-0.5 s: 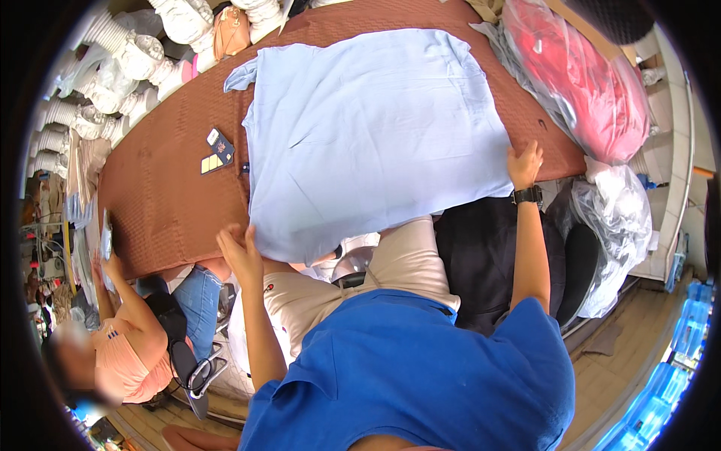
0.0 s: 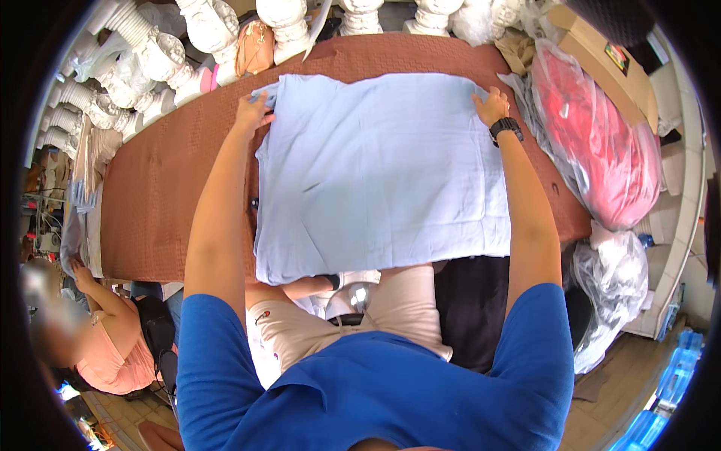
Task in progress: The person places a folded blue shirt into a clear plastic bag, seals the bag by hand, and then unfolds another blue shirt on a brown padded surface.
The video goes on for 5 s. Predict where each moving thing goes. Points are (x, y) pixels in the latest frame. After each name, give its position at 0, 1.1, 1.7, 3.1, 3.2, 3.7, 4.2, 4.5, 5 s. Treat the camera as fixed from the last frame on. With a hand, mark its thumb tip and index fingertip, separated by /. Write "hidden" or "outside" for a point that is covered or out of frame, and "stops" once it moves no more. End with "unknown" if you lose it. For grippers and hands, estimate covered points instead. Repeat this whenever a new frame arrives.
light blue shirt: (377, 171) (365, 177) (382, 176) (370, 175) (364, 178) (363, 177) (363, 170) stops
left hand: (267, 90)/(254, 97) (251, 130)/(242, 130) (259, 237)/(250, 244) (273, 91)/(270, 98) (278, 88)/(275, 96) (274, 101)/(263, 87) (293, 180)/(279, 156) (282, 184)/(267, 162) (150, 204)/(125, 188)
right hand: (468, 96)/(489, 88) (474, 131)/(479, 115) (504, 194)/(520, 196) (466, 92)/(465, 73) (462, 90)/(462, 72) (449, 94)/(450, 75) (475, 163)/(490, 142) (481, 172)/(494, 153) (480, 168)/(493, 150)

